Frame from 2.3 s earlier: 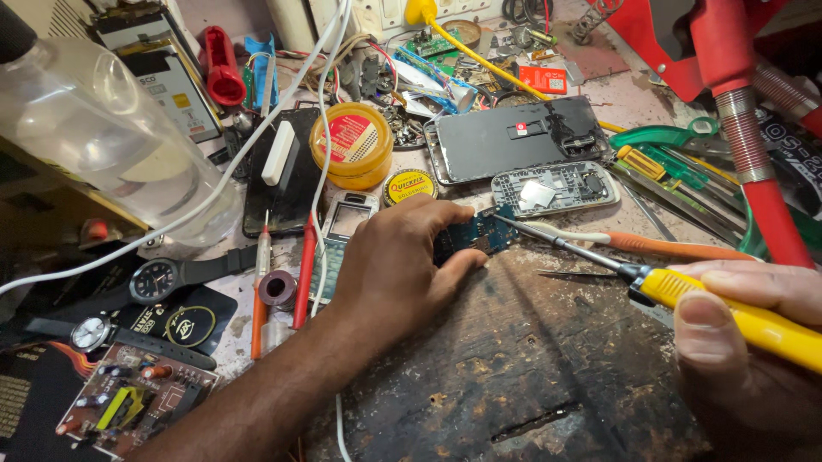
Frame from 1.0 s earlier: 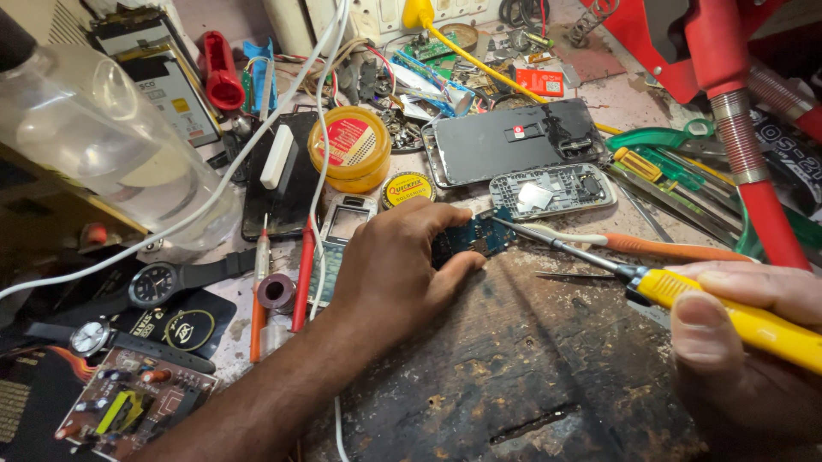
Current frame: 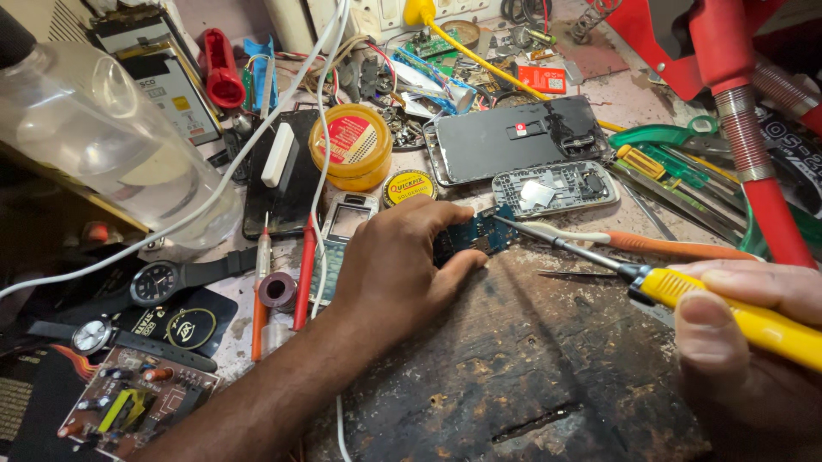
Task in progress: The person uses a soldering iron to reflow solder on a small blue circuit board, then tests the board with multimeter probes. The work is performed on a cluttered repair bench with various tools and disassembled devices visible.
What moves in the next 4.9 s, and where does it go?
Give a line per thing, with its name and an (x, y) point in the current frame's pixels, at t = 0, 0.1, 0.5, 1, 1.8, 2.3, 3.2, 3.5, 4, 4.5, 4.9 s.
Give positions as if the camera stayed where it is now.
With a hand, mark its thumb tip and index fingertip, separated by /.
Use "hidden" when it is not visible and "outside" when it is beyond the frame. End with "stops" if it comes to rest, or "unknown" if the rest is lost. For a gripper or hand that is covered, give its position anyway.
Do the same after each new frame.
yellow soldering iron: (661, 285) (649, 292) (659, 285) (659, 284) (644, 287) (643, 286) (641, 288) (638, 290) (651, 277) stops
right hand: (693, 313)/(718, 302) (685, 312)/(713, 303) (682, 310)/(716, 298) (683, 306)/(711, 298) (669, 306)/(707, 298) (668, 305)/(702, 295) (665, 302)/(700, 295) (663, 297)/(698, 295) (677, 292)/(702, 289) stops

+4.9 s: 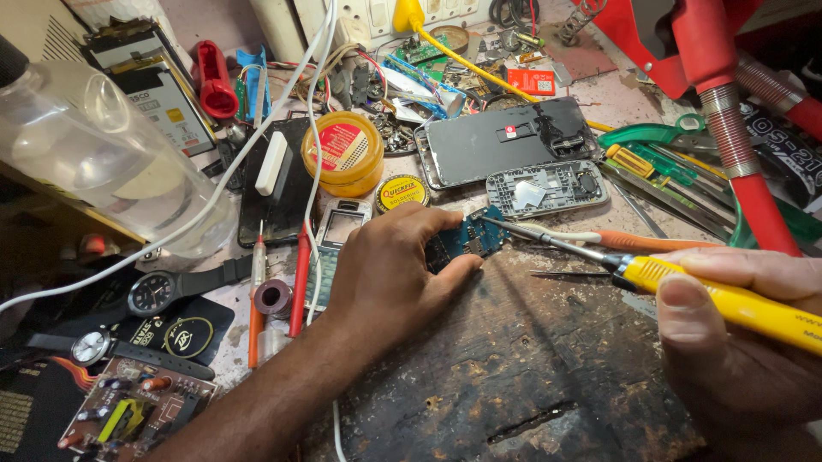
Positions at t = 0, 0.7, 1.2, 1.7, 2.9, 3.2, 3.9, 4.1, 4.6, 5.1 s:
yellow soldering iron: (643, 272) (647, 272) (634, 280) (778, 242) (726, 264) (740, 260) (735, 275) (720, 279) (703, 278) (691, 277)
small blue circuit board: (466, 237) (467, 236) (465, 238) (461, 231) (444, 262) (457, 271) (456, 262) stops
left hand: (474, 265)/(454, 222) (473, 264)/(454, 222) (472, 264)/(453, 223) (457, 246)/(460, 205) (437, 227)/(433, 176) (458, 244)/(455, 197) (453, 219)/(469, 199) (458, 215)/(471, 181) (458, 219)/(470, 199) (465, 219)/(476, 194)
right hand: (675, 291)/(701, 283) (674, 281)/(690, 275) (669, 297)/(694, 287) (819, 269)/(780, 271) (774, 259)/(740, 273) (785, 256)/(739, 278) (775, 270)/(754, 285) (761, 270)/(731, 294) (739, 259)/(716, 275) (729, 262)/(713, 274)

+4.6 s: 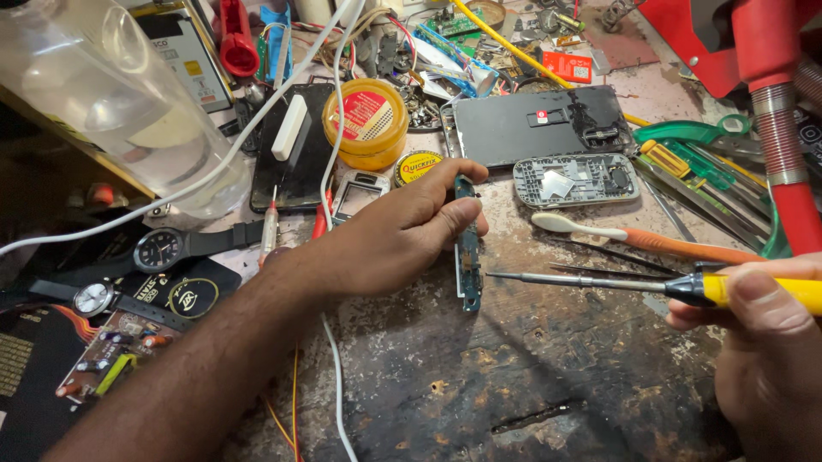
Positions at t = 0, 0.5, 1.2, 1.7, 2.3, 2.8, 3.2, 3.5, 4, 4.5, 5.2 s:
yellow soldering iron: (717, 289) (705, 287) (698, 282) (703, 286) (708, 284) (698, 288) (700, 291) (696, 289) (696, 289) (696, 289) (684, 270)
right hand: (758, 273)/(731, 288) (748, 275)/(728, 286) (740, 262)/(721, 272) (749, 266)/(725, 285) (752, 263)/(727, 284) (732, 268)/(716, 271) (739, 272)/(717, 282) (740, 268)/(717, 283) (737, 270)/(717, 281) (735, 267)/(718, 281) (718, 253)/(707, 253)

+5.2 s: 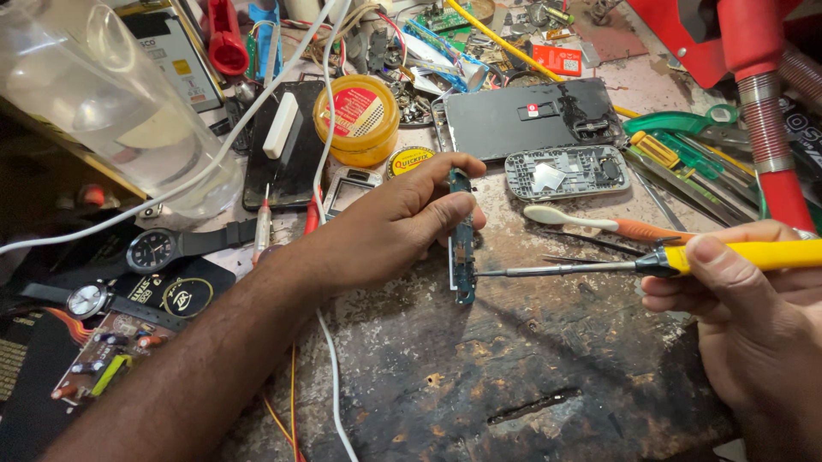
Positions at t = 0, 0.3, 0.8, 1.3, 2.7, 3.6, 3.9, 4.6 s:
right hand: (710, 242)/(699, 243) (718, 239)/(711, 255) (707, 240)/(704, 254) (719, 241)/(707, 251) (723, 242)/(719, 253) (726, 241)/(720, 252) stops

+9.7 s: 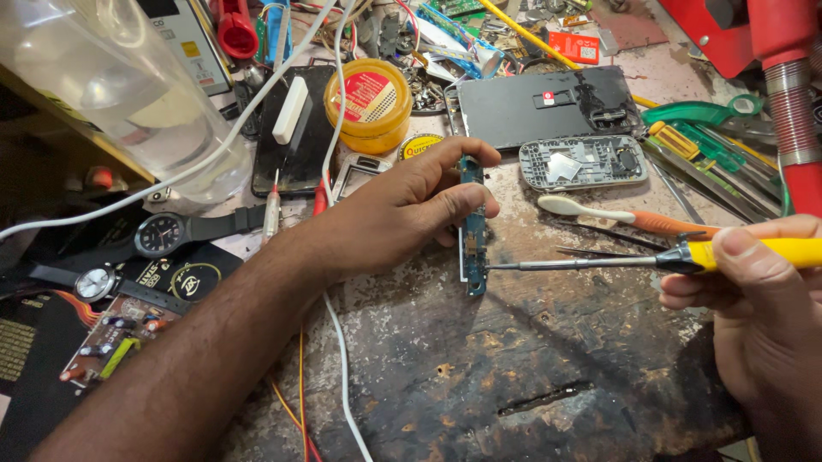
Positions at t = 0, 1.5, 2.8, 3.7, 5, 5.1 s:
right hand: (742, 236)/(735, 252) (747, 237)/(733, 253) (749, 239)/(734, 253) (759, 237)/(737, 253) (750, 241)/(732, 256) (751, 241)/(730, 255)

